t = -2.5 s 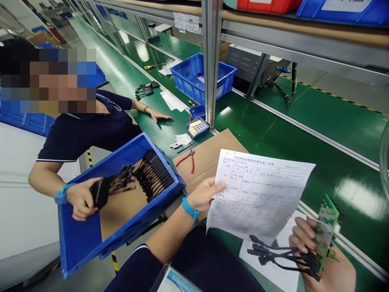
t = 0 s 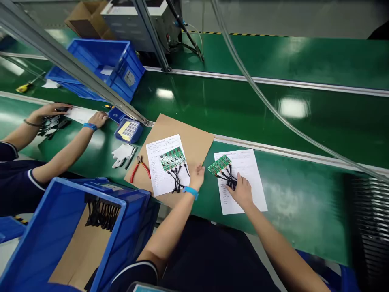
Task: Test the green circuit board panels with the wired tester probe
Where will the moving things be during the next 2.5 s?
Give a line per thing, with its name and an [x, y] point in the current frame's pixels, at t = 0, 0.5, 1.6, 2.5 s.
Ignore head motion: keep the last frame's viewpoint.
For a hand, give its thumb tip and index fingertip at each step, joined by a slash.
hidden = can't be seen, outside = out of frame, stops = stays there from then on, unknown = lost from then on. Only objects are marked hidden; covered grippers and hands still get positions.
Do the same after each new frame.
white printed work order form: [241, 181] [240, 181] [231, 202] [172, 186]
narrow green circuit panel with black cables: [219, 165] hidden [286, 176] [193, 155]
left hand: [199, 163]/[198, 161] [224, 167]/[220, 164] [204, 188]/[207, 175] [158, 178]/[168, 168]

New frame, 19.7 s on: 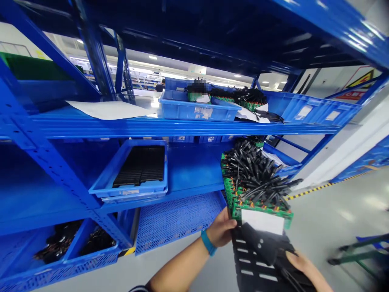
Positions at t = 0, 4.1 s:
left hand: [240, 225]/[248, 208] [206, 93]/[200, 89]

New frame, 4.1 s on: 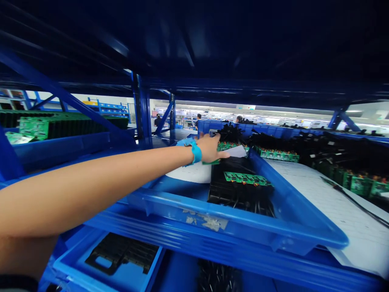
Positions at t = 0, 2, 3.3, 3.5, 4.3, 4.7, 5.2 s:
left hand: [233, 156]/[224, 145] outside unknown

